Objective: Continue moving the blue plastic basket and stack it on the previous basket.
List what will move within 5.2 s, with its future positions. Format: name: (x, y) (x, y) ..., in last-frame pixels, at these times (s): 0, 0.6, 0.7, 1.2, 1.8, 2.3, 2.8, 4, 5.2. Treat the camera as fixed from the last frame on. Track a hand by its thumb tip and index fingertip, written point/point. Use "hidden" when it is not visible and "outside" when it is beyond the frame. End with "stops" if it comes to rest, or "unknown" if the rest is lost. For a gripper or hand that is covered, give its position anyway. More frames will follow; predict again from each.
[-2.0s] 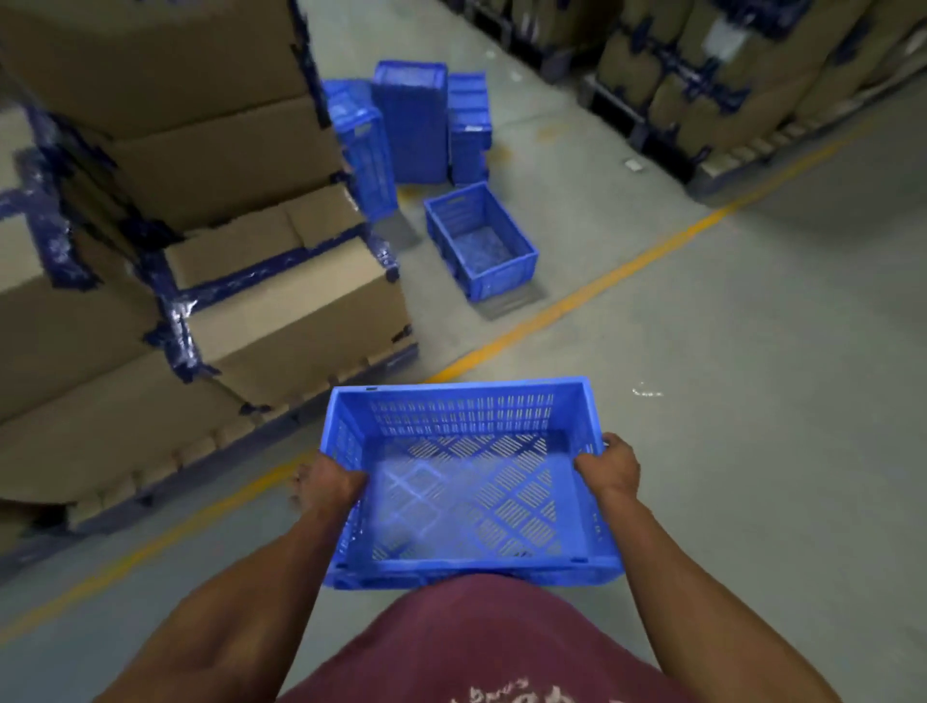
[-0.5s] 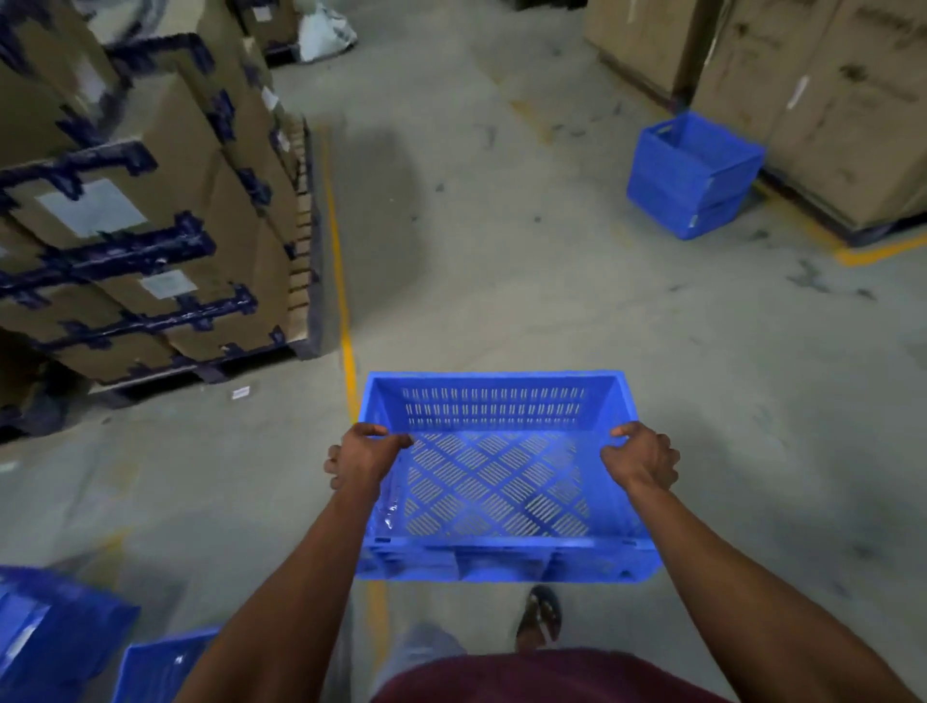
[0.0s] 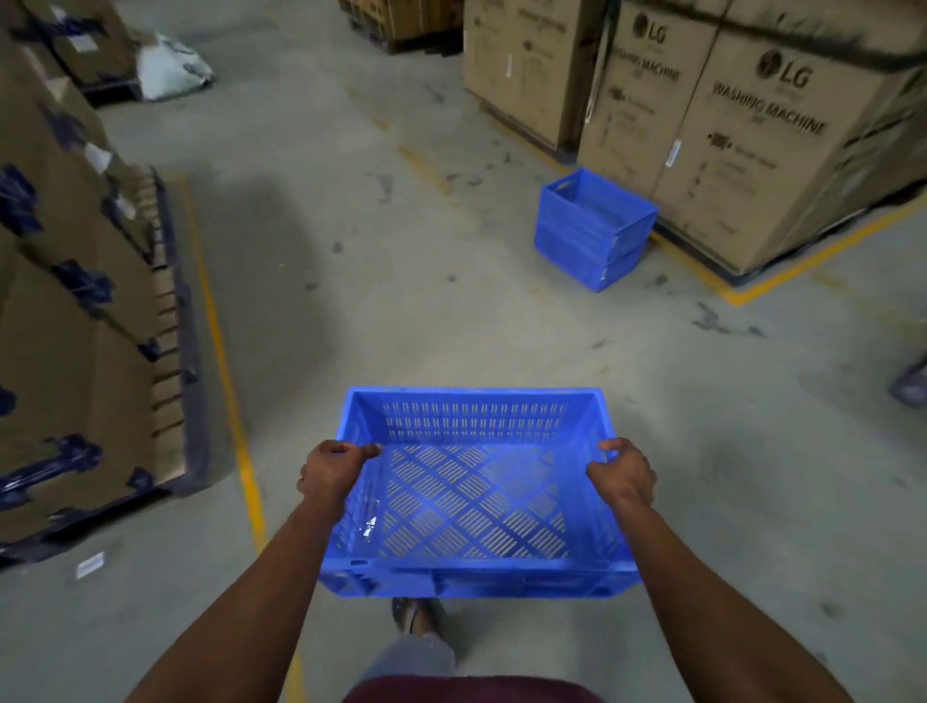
blue plastic basket with white label: (478, 490) (484, 311) (489, 281) (508, 190) (545, 153) (592, 152) (600, 160) (584, 171) (587, 169)
left hand: (380, 444)/(357, 457) (422, 255)/(408, 273) (430, 230)/(417, 247) (461, 153)/(450, 170) (516, 128)/(504, 136) (568, 129)/(554, 142) (575, 141)/(573, 142) (567, 145)/(569, 148) (575, 154)/(574, 159)
right hand: (592, 471)/(602, 452) (568, 313)/(576, 305) (570, 287)/(577, 281) (571, 190)/(576, 189) (592, 159)/(597, 161) (626, 159)/(629, 161) (623, 181)/(638, 182) (608, 168)/(631, 185) (604, 174)/(622, 191)

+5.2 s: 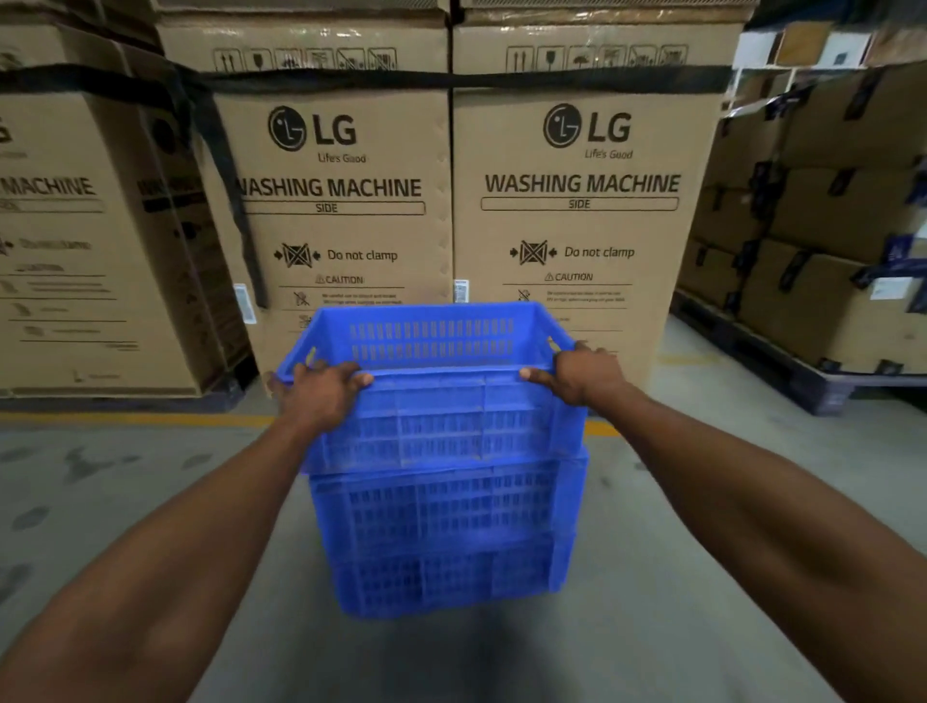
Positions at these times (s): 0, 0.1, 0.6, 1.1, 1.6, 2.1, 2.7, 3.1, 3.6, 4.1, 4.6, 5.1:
blue plastic basket with white label: (435, 384) (426, 383) (461, 392) (444, 383) (442, 391) (442, 386) (448, 391) (424, 390) stops
left hand: (367, 366)/(356, 383) (335, 357)/(330, 374) (391, 379)/(381, 394) (359, 349)/(347, 377) (380, 380)/(364, 390) (373, 377)/(351, 395) (388, 380)/(357, 402) (351, 379)/(324, 396) (347, 378)/(322, 391) (387, 428)/(340, 363) (398, 455)/(346, 376) (395, 480)/(340, 378)
right hand: (518, 369)/(564, 384) (505, 379)/(552, 389) (548, 358)/(593, 373) (528, 363)/(560, 360) (541, 364)/(573, 374) (545, 369)/(566, 372) (548, 361)/(579, 365) (509, 379)/(545, 382) (519, 382)/(547, 371) (492, 407)/(527, 371) (495, 428)/(528, 365) (495, 435)/(531, 369)

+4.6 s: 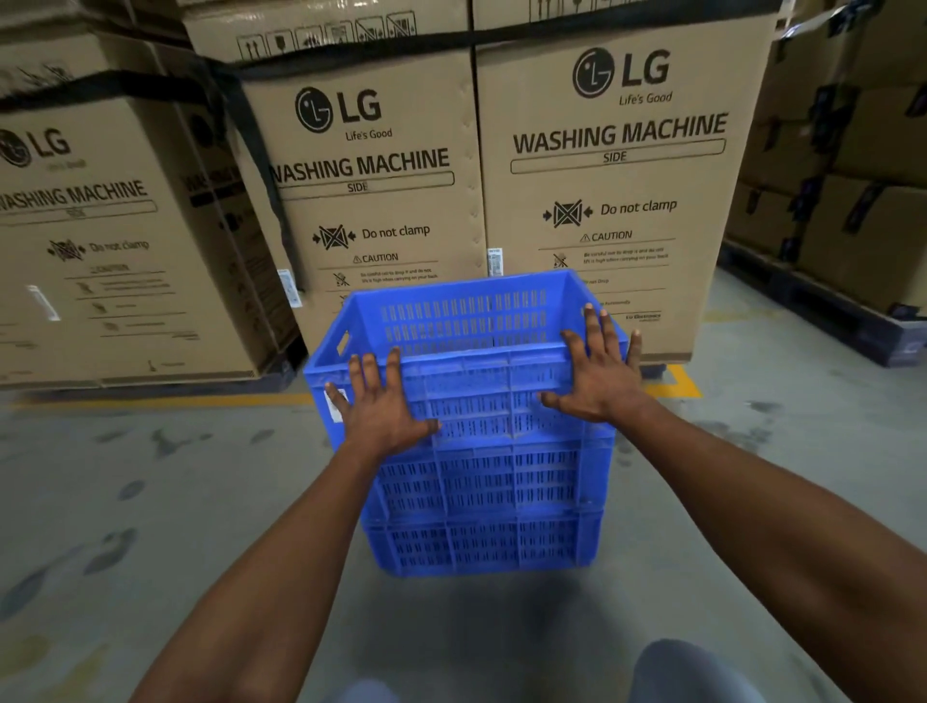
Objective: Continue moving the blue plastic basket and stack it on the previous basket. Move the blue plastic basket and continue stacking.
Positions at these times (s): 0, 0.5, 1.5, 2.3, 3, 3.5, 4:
left hand: (446, 423)/(392, 352) (445, 446)/(387, 353) (431, 304)/(403, 303) unknown
right hand: (538, 394)/(568, 331) (538, 401)/(571, 334) (609, 241)/(610, 271) unknown

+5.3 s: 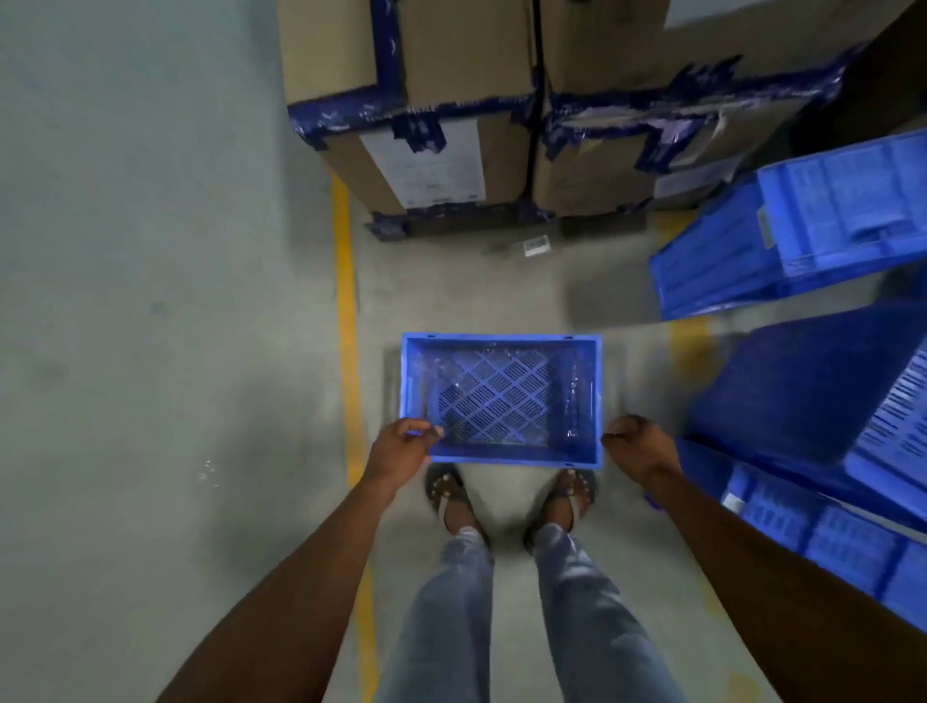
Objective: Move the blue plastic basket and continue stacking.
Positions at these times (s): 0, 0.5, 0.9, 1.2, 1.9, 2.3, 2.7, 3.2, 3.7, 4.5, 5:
blue plastic basket: (501, 399) (505, 396) (507, 398) (496, 408) (363, 567) outside outside outside outside outside outside
left hand: (448, 433)/(433, 436) (464, 416)/(409, 395) (456, 404)/(418, 385) (428, 411)/(370, 398) outside unknown
right hand: (600, 439)/(606, 436) (553, 417)/(588, 396) (564, 391)/(595, 386) (568, 393)/(594, 373) (482, 492)/(456, 397) outside outside outside outside outside outside

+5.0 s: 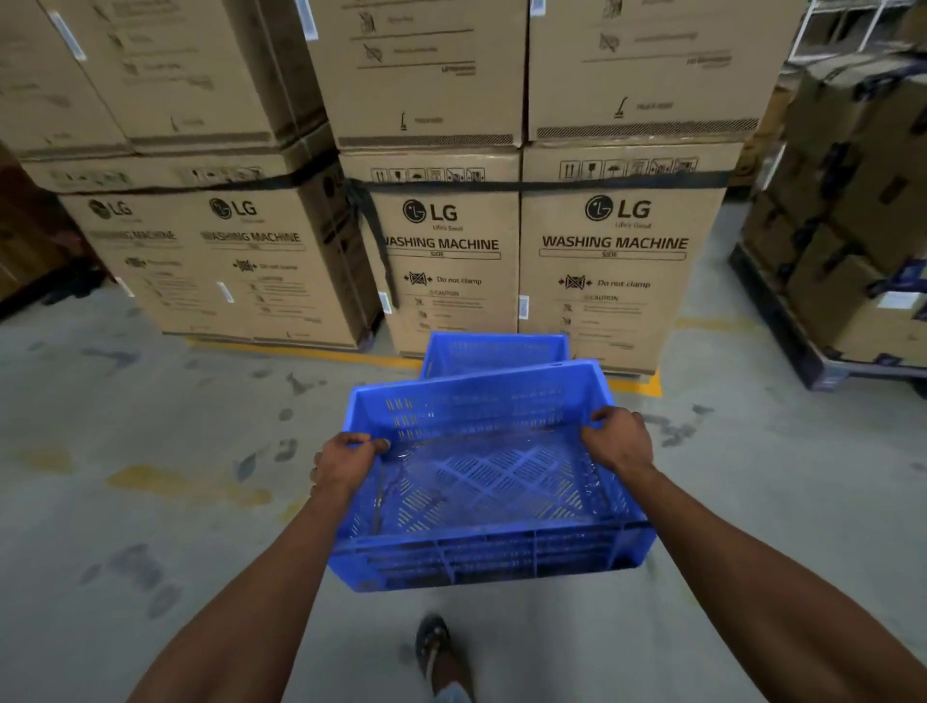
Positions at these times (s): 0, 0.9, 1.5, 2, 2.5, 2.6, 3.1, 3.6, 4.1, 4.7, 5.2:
blue plastic basket: (488, 475) (488, 347) (489, 331) (487, 332) (493, 323) (494, 323) (487, 335) (492, 330) (495, 338) stops
left hand: (383, 444)/(366, 444) (424, 292)/(418, 311) (431, 303)/(423, 303) (434, 351)/(443, 347) (431, 337)/(434, 335) (438, 346)/(441, 334) (451, 354)/(441, 362) (461, 357)/(449, 357) (462, 356)/(453, 360) (446, 356)/(431, 368) (452, 386)/(438, 351)
right hand: (585, 432)/(591, 421) (547, 315)/(553, 316) (535, 335)/(549, 325) (533, 347)/(533, 349) (532, 358)/(526, 348) (537, 357)/(531, 345) (543, 351)/(537, 351) (549, 347)/(540, 344) (553, 363)/(539, 356) (535, 386)/(538, 352) (531, 389)/(540, 345)

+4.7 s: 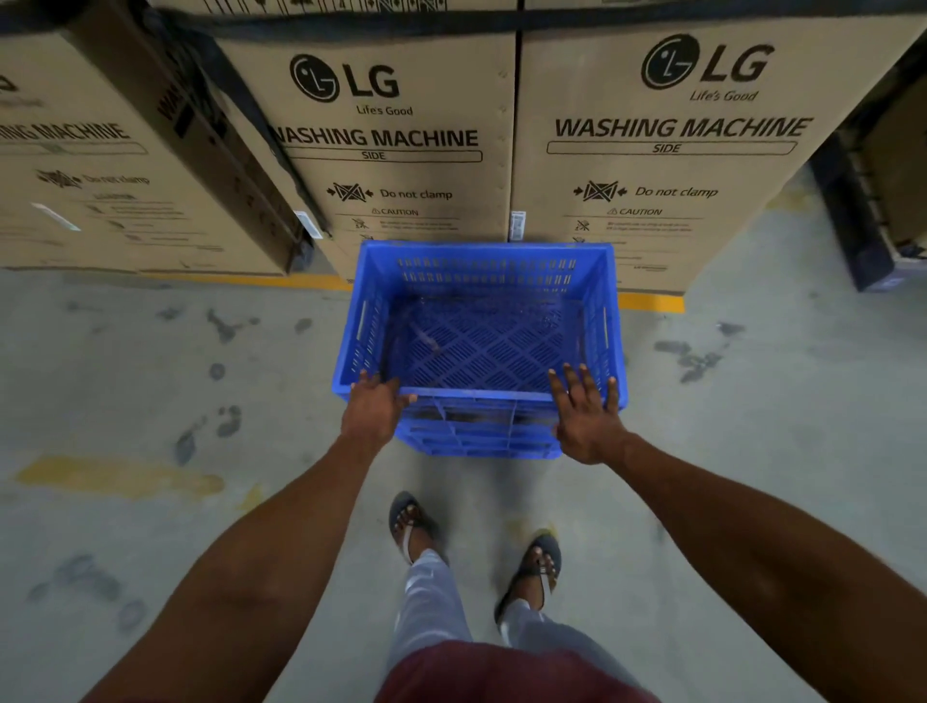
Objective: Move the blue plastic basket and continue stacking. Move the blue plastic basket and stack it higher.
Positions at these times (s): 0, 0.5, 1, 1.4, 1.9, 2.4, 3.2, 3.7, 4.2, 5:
left hand: (411, 391)/(389, 402) (426, 452)/(396, 387) (417, 457)/(400, 400) (409, 449)/(408, 426) (417, 400)/(416, 401) (432, 601)/(434, 597) outside outside unknown
right hand: (555, 437)/(559, 376) (550, 447)/(562, 368) (537, 438)/(552, 391) (525, 464)/(532, 434) (496, 512)/(519, 504) outside outside outside unknown

